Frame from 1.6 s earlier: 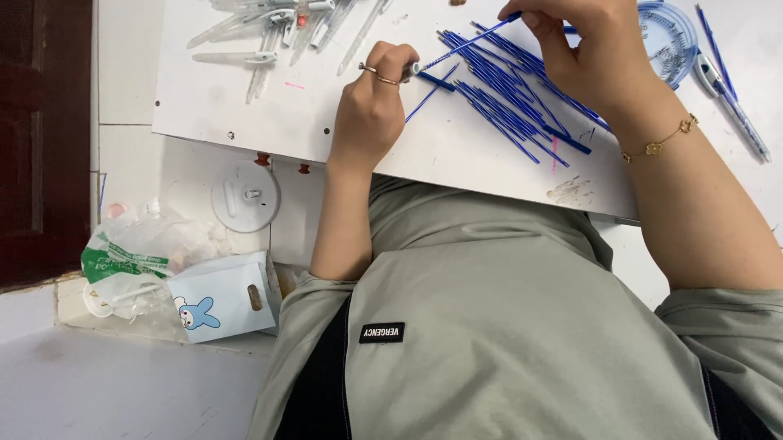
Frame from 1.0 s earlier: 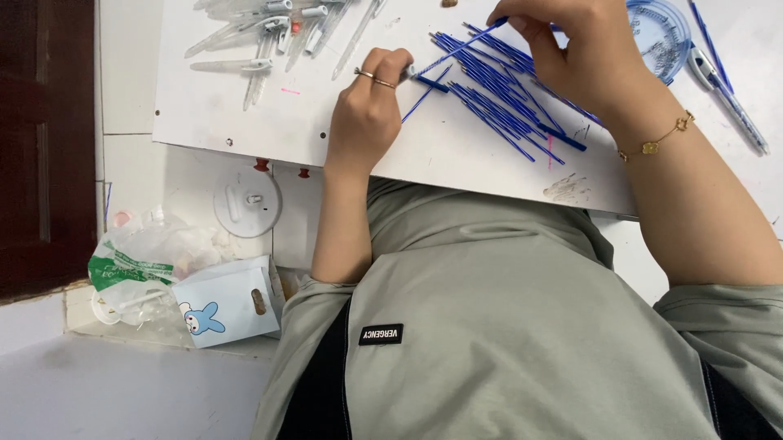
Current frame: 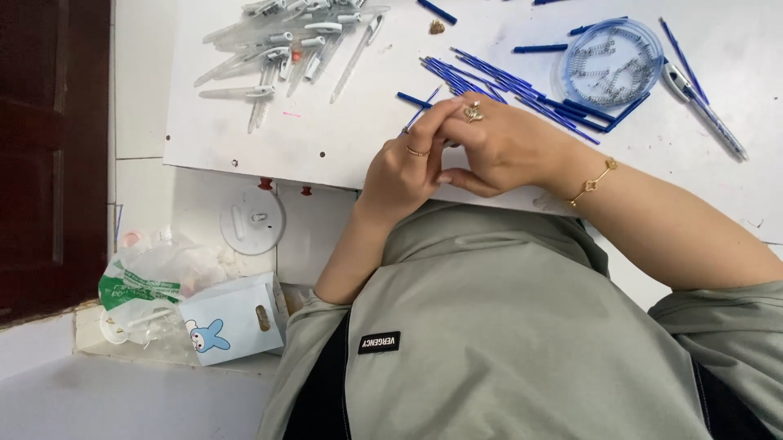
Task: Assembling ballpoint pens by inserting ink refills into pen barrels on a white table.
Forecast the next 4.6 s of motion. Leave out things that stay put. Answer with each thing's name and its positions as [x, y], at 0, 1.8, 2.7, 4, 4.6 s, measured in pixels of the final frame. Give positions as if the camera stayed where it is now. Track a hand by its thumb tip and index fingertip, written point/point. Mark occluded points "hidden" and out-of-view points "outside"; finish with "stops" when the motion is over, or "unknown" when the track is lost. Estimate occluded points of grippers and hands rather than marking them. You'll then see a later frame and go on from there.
short dark blue pen tube: hidden hidden [409, 68] [444, 76] [445, 81]
blue ink refill: hidden hidden [490, 48] [493, 36] [518, 15]
left hand: [441, 133]/[457, 99] [424, 26]/[426, 16] [405, 75]/[396, 67] [435, 90]/[441, 75] [434, 90]/[440, 74]
right hand: [432, 179]/[441, 145] [508, 67]/[515, 68] [509, 9]/[508, 20] outside [506, 12]/[506, 17]

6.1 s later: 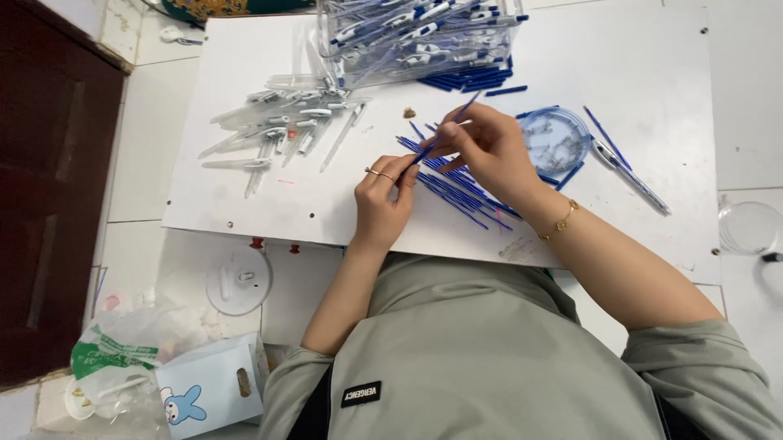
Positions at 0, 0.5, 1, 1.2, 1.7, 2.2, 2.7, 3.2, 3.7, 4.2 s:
short dark blue pen tube: [418, 158] [319, 113] [312, 121] [307, 136] [347, 130] [368, 127] [382, 144] [387, 145] stops
blue ink refill: [451, 123] [340, 70] [356, 93] [348, 107] [375, 96] [388, 86] [414, 104] [424, 104] [430, 113] [432, 114]
clear pen barrel with white clip: [343, 137] [343, 137] [432, 122] [467, 116] [550, 101] [510, 124] [522, 120] [509, 86] [497, 88] [496, 92]
left hand: [415, 164]/[417, 158] [317, 122]/[319, 116] [309, 127]/[321, 112] [307, 137]/[318, 125] [350, 139]/[350, 128] [367, 139]/[367, 130] [384, 148]/[385, 139] [389, 149]/[390, 140] stops
right hand: [440, 130]/[437, 132] [512, 185]/[507, 173] [483, 142]/[457, 127] [455, 148]/[441, 139] [552, 129]/[551, 111] [538, 132]/[521, 138] [555, 130]/[536, 138] [510, 90]/[498, 93] [484, 74]/[470, 78] [481, 75]/[471, 79]

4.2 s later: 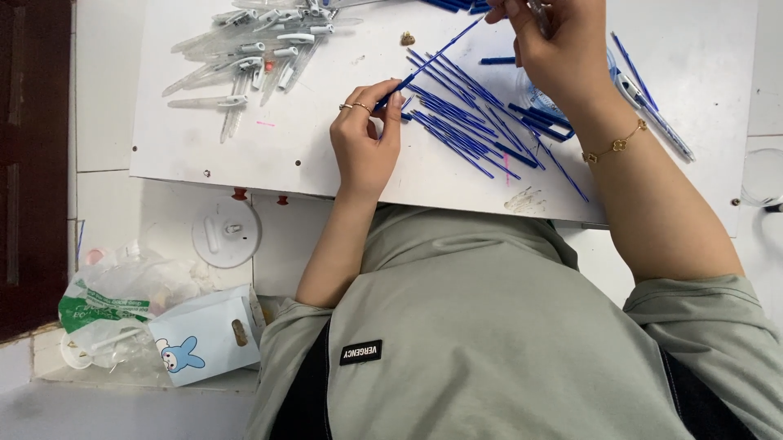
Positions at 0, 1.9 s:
short dark blue pen tube: [395, 90] [395, 107]
blue ink refill: [445, 48] [445, 72]
clear pen barrel with white clip: [540, 15] [505, 35]
left hand: [396, 96]/[399, 85] [406, 102]/[414, 94]
right hand: outside/[496, 1] [549, 17]/[564, 21]

